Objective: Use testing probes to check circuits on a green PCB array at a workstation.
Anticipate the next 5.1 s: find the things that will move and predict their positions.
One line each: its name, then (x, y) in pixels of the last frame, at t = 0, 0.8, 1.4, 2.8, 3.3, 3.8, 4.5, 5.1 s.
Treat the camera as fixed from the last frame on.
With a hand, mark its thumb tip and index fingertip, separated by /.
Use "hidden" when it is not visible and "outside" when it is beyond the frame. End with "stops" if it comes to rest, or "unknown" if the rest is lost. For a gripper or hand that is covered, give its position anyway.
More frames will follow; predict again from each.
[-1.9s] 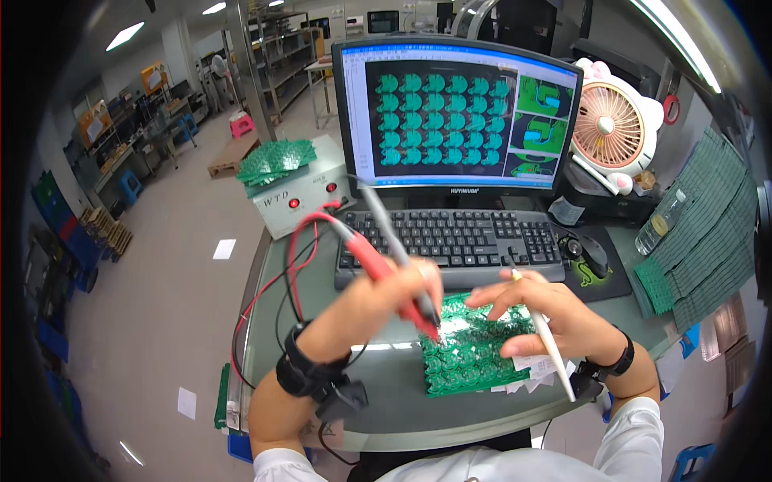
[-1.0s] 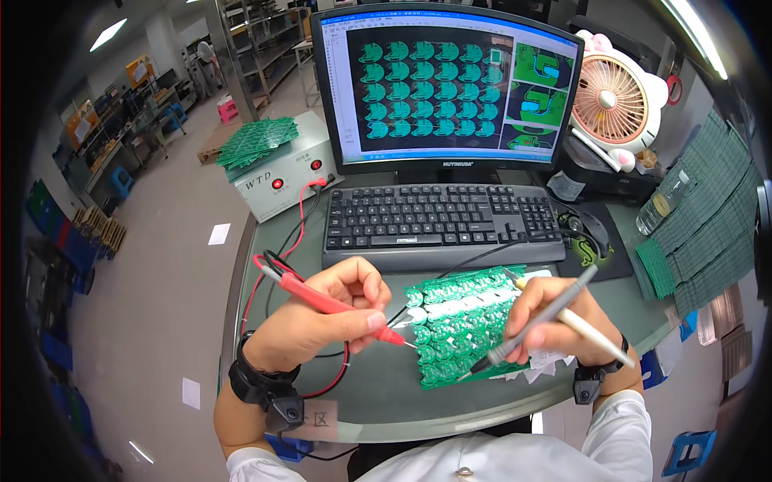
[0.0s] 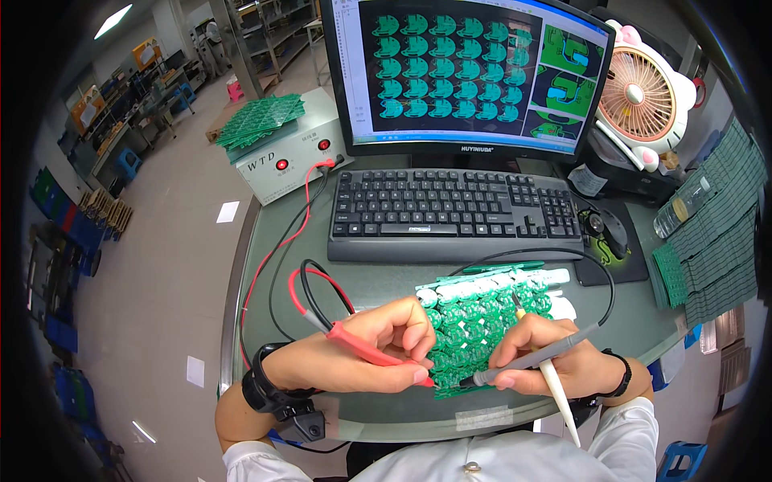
red test probe: (368, 351) (372, 355) (373, 357) (397, 329) (403, 333) (403, 335) (404, 334) (349, 318)
gray test probe: (534, 358) (534, 359) (534, 360) (415, 311) (418, 317) (418, 318) (419, 318) (365, 317)
white and yellow craft knife: (549, 374) (546, 374) (546, 375) (523, 417) (520, 417) (519, 419) (513, 426) (619, 346)
left hand: (420, 379)/(405, 347) (426, 382)/(406, 350) (426, 382)/(407, 351) (438, 348)/(425, 363) (441, 358)/(431, 367) (442, 358)/(432, 367) (444, 357)/(434, 368) (394, 313)/(398, 357)
right hand: (497, 386)/(505, 364) (495, 387)/(504, 366) (493, 387)/(504, 366) (473, 408)/(465, 398) (461, 407)/(476, 397) (460, 408)/(476, 398) (458, 407)/(473, 400) (576, 339)/(566, 326)

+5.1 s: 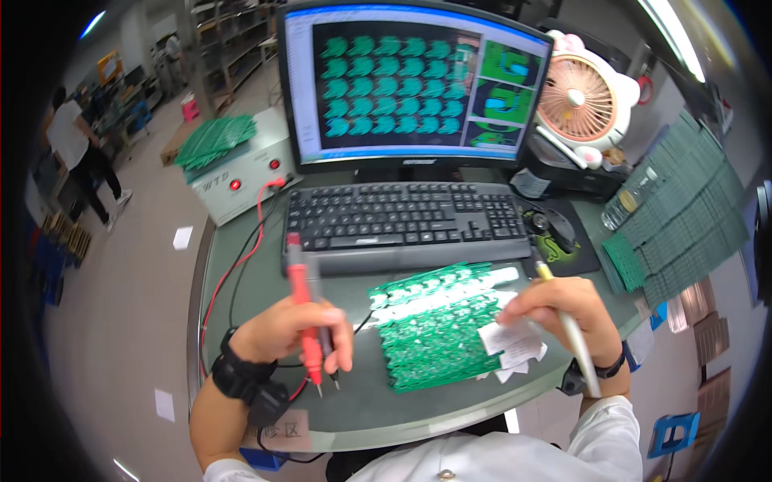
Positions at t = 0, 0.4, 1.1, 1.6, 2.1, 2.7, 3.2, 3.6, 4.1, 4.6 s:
red test probe: (306, 325) (390, 373) (385, 376) (393, 378) (371, 357) (344, 328) (357, 322) (335, 280) (329, 282) (352, 299)
gray test probe: (321, 323) (410, 370) (404, 374) (407, 375) hidden hidden (372, 307) (350, 258) (347, 264) (369, 275)
white and yellow craft knife: (569, 325) (524, 347) (517, 340) (545, 346) (516, 364) (453, 260) (488, 254) (586, 256) (534, 272) (531, 299)
green marker pen: (454, 269) (454, 269) (454, 269) (454, 269) (454, 269) (468, 260) (485, 249) (503, 236) (457, 261) (494, 266)
green marker cap: hidden hidden hidden hidden hidden hidden hidden (465, 238) (403, 278) (417, 287)
green PCB panel: (439, 328) (444, 320) (446, 314) (456, 314) (479, 296) (448, 315) (440, 332) stops
white paper slip: (507, 336) (495, 342) (490, 336) (526, 343) (492, 328) (511, 348) hidden hidden hidden hidden
left hand: (348, 317)/(357, 360) (434, 376)/(464, 387) (425, 377)/(447, 386) (428, 377)/(443, 392) (427, 385)/(425, 383) (423, 374)/(426, 387) (388, 297)/(435, 316) (378, 259)/(399, 296) (380, 272)/(386, 297) (401, 289)/(390, 311)
right hand: (525, 324)/(513, 313) (509, 353)/(495, 334) (497, 337)/(497, 326) (533, 335)/(536, 324) (508, 361)/(517, 341) (457, 289)/(455, 278) (485, 280)/(477, 266) (540, 243)/(545, 229) (479, 272)/(485, 257) (470, 282)/(462, 260)

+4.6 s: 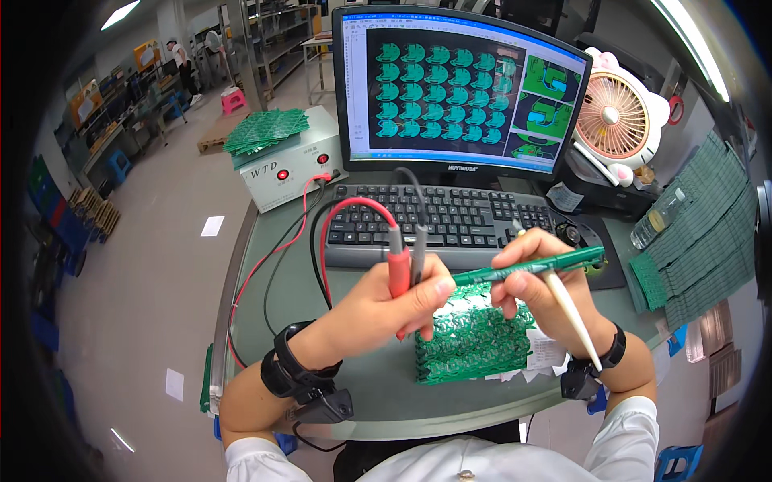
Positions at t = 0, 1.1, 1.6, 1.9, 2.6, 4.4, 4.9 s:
red test probe: (399, 287) (402, 279) (402, 279) (404, 280) (397, 290) (317, 229) (306, 228)
gray test probe: (417, 265) (421, 258) (422, 257) (423, 259) (415, 275) (319, 211) (309, 212)
white and yellow craft knife: (563, 299) (516, 358) (516, 362) (517, 360) (585, 308) (515, 336) (596, 296)
green marker pen: (531, 268) (512, 361) (513, 363) (514, 362) (530, 271) stops
green PCB panel: (473, 330) (464, 319) (463, 318) (463, 318) (481, 335) (464, 326) (555, 259)
left hand: (447, 280)/(433, 302) (441, 275)/(428, 304) (442, 273)/(428, 303) (442, 277)/(430, 305) (442, 280)/(434, 312) (316, 185)/(333, 194) (312, 186)/(325, 197)
right hand: (511, 278)/(503, 259) (473, 379)/(483, 357) (473, 378)/(485, 359) (477, 377)/(488, 354) (529, 273)/(527, 264) (505, 375)/(487, 294) (573, 317)/(593, 251)

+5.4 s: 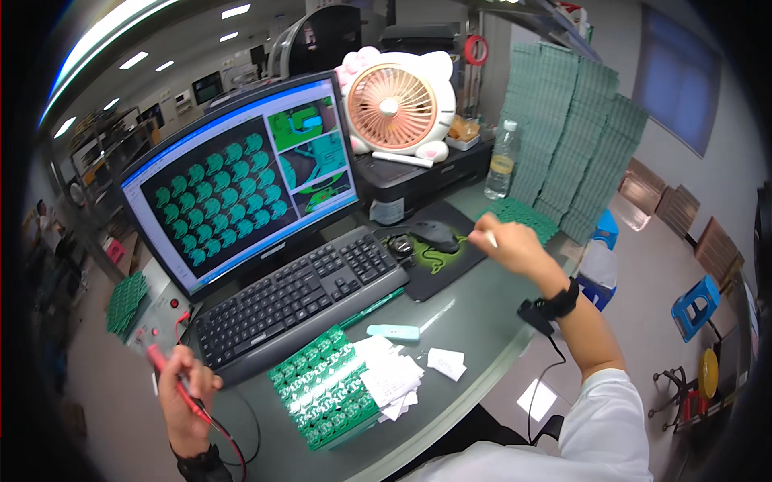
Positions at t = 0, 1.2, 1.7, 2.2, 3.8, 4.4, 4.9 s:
red test probe: (179, 388) (275, 412) (275, 412) (275, 412) (275, 412) (275, 412) (284, 406)
white and yellow craft knife: (490, 237) (246, 344) (246, 344) (246, 344) (246, 344) (387, 310) (432, 272)
left hand: (175, 354)/(186, 362) (235, 465)/(152, 379) (234, 471)/(149, 378) (226, 480)/(140, 387) (202, 478)/(117, 377) (250, 412)/(243, 396) (294, 414)/(270, 406)
right hand: (473, 246)/(488, 233) outside unknown

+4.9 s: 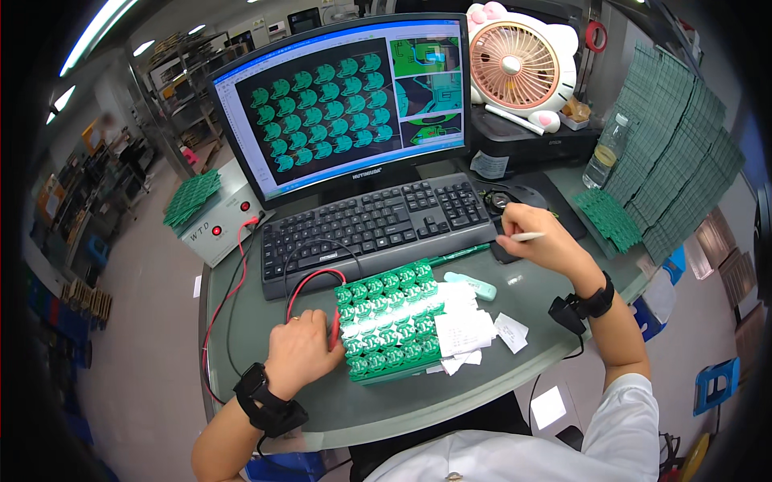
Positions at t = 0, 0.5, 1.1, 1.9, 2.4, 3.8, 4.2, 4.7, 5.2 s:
red test probe: (334, 331) (208, 329) (250, 278) (299, 307) (328, 308) (325, 367) (326, 368) stops
gray test probe: hidden hidden hidden (280, 278) (312, 283) (327, 355) (326, 351) (330, 352) (334, 358)
white and yellow craft knife: (523, 236) (468, 270) (443, 281) (472, 226) (458, 252) (508, 310) (478, 319) (483, 316) (531, 263)
black marker pen: hidden hidden hidden (418, 266) (453, 241) (501, 320) (470, 324) (472, 319) (528, 287)
black marker cap: hidden hidden hidden (382, 287) (398, 278) (387, 349) stops
white printed paper slip: (464, 331) (464, 331) (464, 331) (464, 331) (464, 331) (456, 334) (452, 339) (456, 336) (489, 279)
pale mint eraser: (470, 286) (460, 279) (460, 274) (459, 262) stops
left hand: (339, 342)/(317, 329) (203, 326)/(211, 316) (201, 264)/(210, 287) (354, 301)/(383, 335) (383, 305)/(412, 334) (368, 375)/(403, 397) (370, 379)/(405, 397) (371, 378)/(407, 394) (379, 383)/(407, 392)
right hand: (505, 243)/(510, 236) (473, 285)/(470, 267) (451, 284)/(446, 278) (431, 239)/(425, 227) (425, 270)/(418, 252) (495, 341)/(474, 327) (471, 348)/(447, 328) (479, 337)/(453, 329) (490, 305)/(500, 274)

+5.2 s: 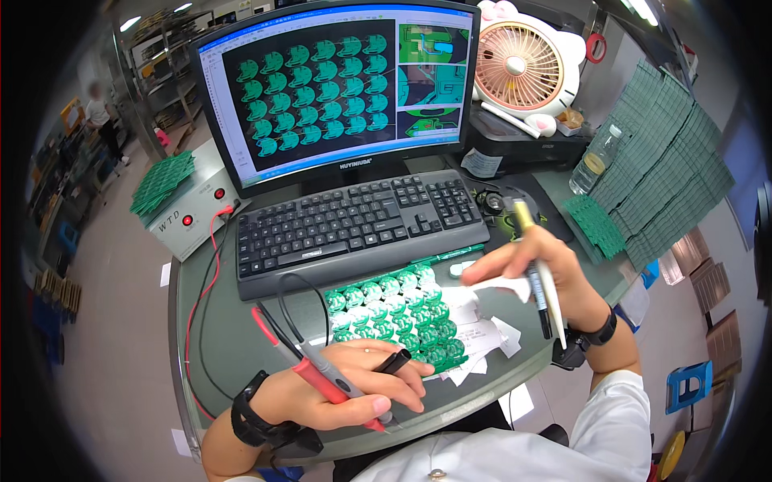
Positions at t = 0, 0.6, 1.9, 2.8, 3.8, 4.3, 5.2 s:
red test probe: (332, 392) (327, 390) (332, 396) (332, 409) (271, 286) (274, 286) (253, 349)
gray test probe: (337, 377) (331, 377) (336, 381) (348, 413) (276, 270) (278, 270) hidden
white and yellow craft knife: (542, 271) (583, 303) (500, 323) (475, 300) (476, 246) (474, 249) (550, 239)
black marker pen: (538, 295) (586, 306) (505, 326) (461, 297) (475, 258) (473, 260) (523, 222)
black marker cap: (393, 363) (391, 365) (395, 368) (342, 344) (307, 261) (307, 260) (300, 297)
green PCB panel: (393, 322) (395, 322) (389, 320) (402, 332) (373, 300) (373, 299) (408, 342)
white printed paper slip: (501, 287) (505, 338) hidden hidden hidden hidden hidden
left hand: (388, 402)/(414, 407) (378, 400)/(412, 415) (382, 408)/(414, 414) (355, 376)/(395, 344) (332, 287)/(336, 291) (332, 291)/(331, 294) (336, 382)/(364, 346)
right hand: (498, 313)/(509, 281) (577, 313)/(542, 311) (459, 341)/(475, 330) (471, 367)/(439, 291) (421, 264)/(443, 249) (422, 263)/(441, 251) (512, 236)/(504, 217)

